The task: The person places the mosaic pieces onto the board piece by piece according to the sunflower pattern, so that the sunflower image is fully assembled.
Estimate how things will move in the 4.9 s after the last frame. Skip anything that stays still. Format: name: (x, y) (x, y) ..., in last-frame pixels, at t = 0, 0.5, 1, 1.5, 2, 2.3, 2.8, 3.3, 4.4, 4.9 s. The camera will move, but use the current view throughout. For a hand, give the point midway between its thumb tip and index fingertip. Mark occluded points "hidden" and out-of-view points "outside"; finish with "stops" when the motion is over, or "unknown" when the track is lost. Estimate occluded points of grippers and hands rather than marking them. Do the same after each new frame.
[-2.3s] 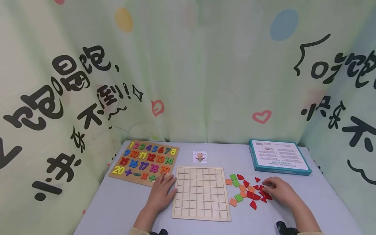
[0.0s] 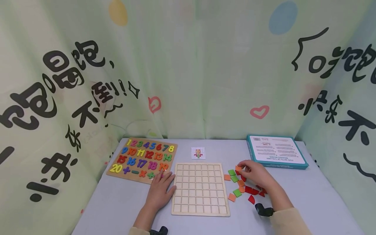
orange square tile: (239, 169) (216, 168) (201, 169) (199, 172) stops
right hand: (241, 169) (221, 167) (205, 169) (203, 170) (202, 170) (204, 170) (232, 165) (261, 175) stops

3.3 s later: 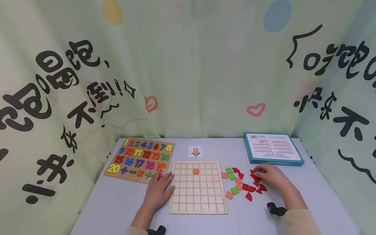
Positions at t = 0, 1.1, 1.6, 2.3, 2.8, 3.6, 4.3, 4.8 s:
red triangle tile: (252, 172) (251, 169) (252, 168) (235, 165) (211, 166) (192, 171) stops
right hand: (257, 173) (256, 171) (256, 171) (239, 166) (217, 165) (197, 170) stops

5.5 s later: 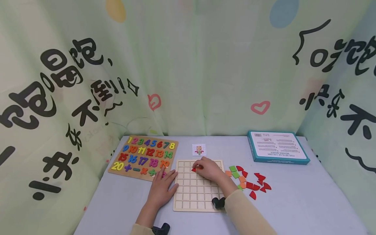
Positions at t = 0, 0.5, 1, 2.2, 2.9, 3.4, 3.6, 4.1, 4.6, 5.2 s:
red triangle tile: (261, 178) (261, 178) hidden (258, 174) (259, 173) (260, 174) (260, 173) (260, 172) (258, 171) (257, 167)
right hand: (199, 168) (214, 162) (249, 168) (260, 174) (260, 175) (260, 176) (262, 172) (262, 172) (260, 171) (259, 168)

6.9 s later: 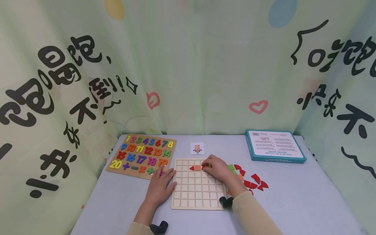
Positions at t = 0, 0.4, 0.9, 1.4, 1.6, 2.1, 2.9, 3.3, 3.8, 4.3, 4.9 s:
right hand: (207, 166) (207, 166) (208, 167) (212, 164) (220, 162) (245, 166) (264, 183) (262, 179) (244, 176) stops

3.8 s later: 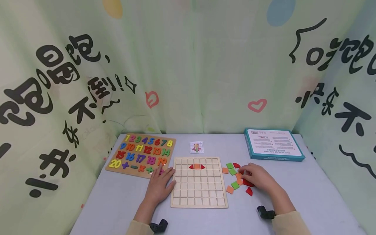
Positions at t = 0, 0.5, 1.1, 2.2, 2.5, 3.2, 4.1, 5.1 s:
orange quarter-circle tile: (240, 181) (240, 181) (240, 181) (240, 181) (240, 181) (239, 181) (223, 169) (200, 172)
right hand: (243, 174) (242, 173) (242, 173) (242, 172) (242, 173) (242, 180) (226, 169) (203, 170)

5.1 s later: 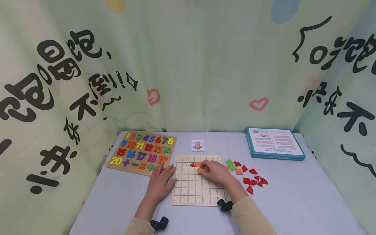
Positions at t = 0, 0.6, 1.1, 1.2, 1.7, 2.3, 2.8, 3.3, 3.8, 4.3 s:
right hand: (204, 169) (203, 169) (204, 169) (203, 168) (203, 168) (227, 166) (240, 169) (244, 172) stops

